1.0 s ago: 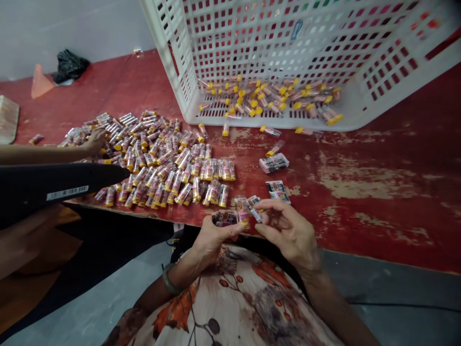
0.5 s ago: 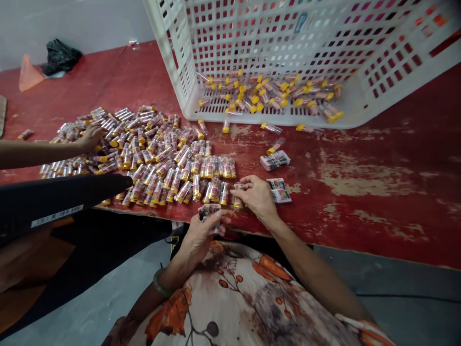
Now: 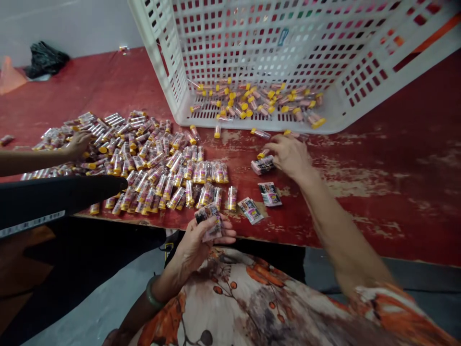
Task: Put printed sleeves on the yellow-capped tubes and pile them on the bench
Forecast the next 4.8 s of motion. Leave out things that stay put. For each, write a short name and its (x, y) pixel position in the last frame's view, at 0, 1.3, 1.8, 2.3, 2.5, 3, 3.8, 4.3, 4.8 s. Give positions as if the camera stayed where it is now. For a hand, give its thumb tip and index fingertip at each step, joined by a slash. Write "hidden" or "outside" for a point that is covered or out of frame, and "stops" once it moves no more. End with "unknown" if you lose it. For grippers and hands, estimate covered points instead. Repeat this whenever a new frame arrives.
bunch of printed sleeves: (209, 221) (219, 221) (231, 226) (228, 226) (222, 225) (221, 224) (228, 234) (228, 237) (228, 232)
yellow-capped tube: (266, 152) (288, 248) (309, 279) (268, 253) (269, 249) (255, 248) (260, 242) (258, 239) (258, 237)
left hand: (217, 218)/(224, 219) (238, 220)/(232, 216) (246, 219)/(240, 218) (243, 219)/(237, 218) (233, 215)/(230, 214) (240, 224)/(235, 220) (254, 239)/(247, 231) (254, 242)/(245, 234) (249, 238)/(248, 230)
right hand: (273, 156)/(263, 153) (272, 238)/(264, 233) (270, 257)/(282, 251) (254, 249)/(252, 245) (257, 251)/(265, 234) (253, 250)/(251, 237) (261, 242)/(261, 243) (261, 244)/(259, 249) (260, 244)/(265, 227)

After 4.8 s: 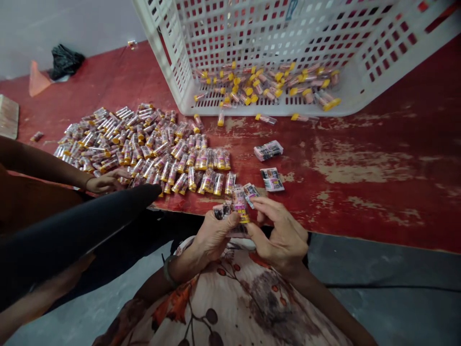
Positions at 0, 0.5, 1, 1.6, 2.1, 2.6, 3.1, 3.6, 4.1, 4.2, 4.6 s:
bunch of printed sleeves: (223, 210) (227, 213) (227, 208) (229, 204) (242, 223) (237, 253) (230, 211) (232, 214) (263, 201) (262, 200) (259, 191)
yellow-capped tube: (241, 205) (245, 209) (246, 214) (256, 217) (268, 238) (262, 260) (257, 223) (259, 221) (288, 213) (287, 213) (280, 207)
left hand: (241, 213)/(243, 209) (244, 218)/(245, 215) (242, 209)/(246, 209) (252, 213)/(248, 204) (270, 245)/(261, 229) (262, 269)/(263, 249) (255, 223)/(249, 213) (261, 225)/(249, 213) (292, 218)/(278, 208) (291, 217)/(277, 207) (282, 202)/(271, 199)
right hand: (253, 221)/(255, 202) (253, 226)/(253, 195) (255, 227)/(248, 202) (290, 208)/(283, 197) (311, 207)/(285, 189) (290, 229)/(260, 201) (272, 236)/(281, 219) (278, 231)/(276, 225) (289, 219)/(282, 204) (290, 219)/(283, 205) (283, 224)/(288, 196)

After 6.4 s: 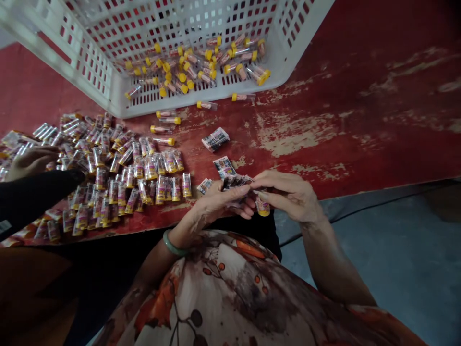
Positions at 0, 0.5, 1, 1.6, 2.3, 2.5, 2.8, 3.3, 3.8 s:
bunch of printed sleeves: (233, 184) (217, 181) (207, 182) (212, 185) (204, 197) (206, 199) (207, 203) (202, 202) (191, 206)
yellow-capped tube: (262, 203) (270, 176) (267, 178) (235, 188) (232, 193) (233, 194) (235, 198) (231, 196) (214, 200)
left hand: (250, 189)/(254, 196) (230, 185)/(233, 188) (224, 186)/(220, 192) (234, 189)/(229, 193) (226, 199)/(223, 205) (227, 202)/(225, 211) (230, 205)/(225, 212) (224, 201)/(221, 202) (206, 206)/(205, 202)
right hand: (261, 194)/(249, 190) (271, 178)/(266, 164) (271, 178)/(266, 168) (244, 197)/(245, 174) (236, 212)/(227, 206) (237, 214)/(227, 208) (238, 216)/(230, 212) (239, 211)/(234, 207) (208, 215)/(209, 201)

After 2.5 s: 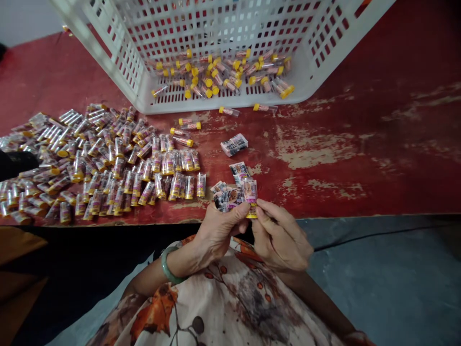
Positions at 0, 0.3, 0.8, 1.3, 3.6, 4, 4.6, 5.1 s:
bunch of printed sleeves: (227, 198) (228, 202) (223, 200) (208, 204) (220, 207) (224, 221) (226, 220) (217, 230)
yellow-capped tube: (251, 198) (252, 202) (248, 200) (228, 202) (206, 187) stops
thick stack of printed sleeves: (234, 145) (234, 145) (234, 145) (234, 145) (234, 145) (234, 145) (350, 134) (400, 133)
left hand: (251, 203)/(244, 212) (254, 206)/(245, 213) (247, 201)/(240, 203) (226, 205)/(222, 202) (231, 200)/(232, 201) (230, 216)/(234, 208) (228, 214)/(229, 210) (220, 225)/(223, 218)
right hand: (257, 217)/(253, 208) (257, 219)/(255, 212) (259, 214)/(258, 208) (225, 214)/(229, 200) unknown

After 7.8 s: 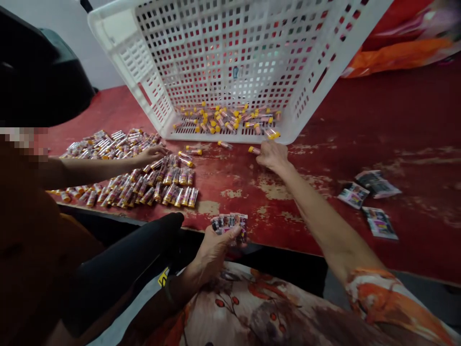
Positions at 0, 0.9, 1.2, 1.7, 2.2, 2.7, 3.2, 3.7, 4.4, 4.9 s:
yellow-capped tube: (256, 152) (259, 225) (270, 227) (263, 243) (287, 228) (262, 218) (250, 259) (251, 247) (273, 257) (265, 256)
left hand: (242, 226)/(240, 222) (244, 234)/(245, 228) (232, 227)/(229, 222) (233, 223)/(229, 220) (245, 237)/(237, 231) (249, 240)/(243, 233) (236, 218)/(238, 220) (238, 225)/(236, 221) (242, 224)/(237, 226) (242, 224)/(238, 229)
right hand: (257, 154)/(258, 151) (246, 233)/(256, 233) (264, 236)/(263, 232) (263, 253)/(259, 240) (289, 225)/(284, 206) (267, 218)/(269, 200) (250, 269)/(246, 255) (253, 256)/(248, 241) (263, 258)/(272, 253) (253, 254)/(261, 252)

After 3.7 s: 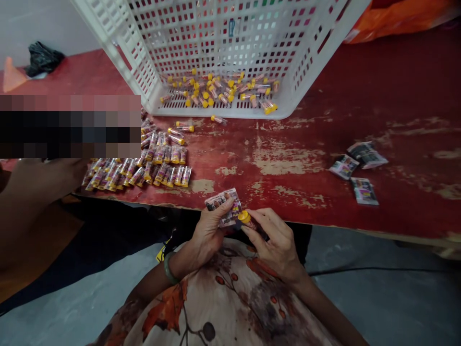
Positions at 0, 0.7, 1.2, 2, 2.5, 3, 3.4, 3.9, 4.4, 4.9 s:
bunch of printed sleeves: (224, 207) (227, 208) (225, 209) (224, 202) (232, 212) (230, 212) (232, 216) (231, 216) (223, 212) (205, 210)
yellow-capped tube: (246, 219) (268, 226) (260, 226) (250, 224) (247, 210) (247, 212) (249, 216) (248, 216) (239, 213) (220, 208)
left hand: (233, 199)/(231, 196) (238, 197)/(232, 200) (238, 198)/(232, 203) (241, 206)/(234, 204) (251, 217)/(248, 216) (250, 221)/(249, 219) (254, 228)/(251, 225) (255, 229)/(252, 223) (238, 223)/(239, 218) (220, 219)/(223, 216)
right hand: (248, 228)/(244, 214) (258, 228)/(268, 223) (248, 226)/(256, 223) unknown

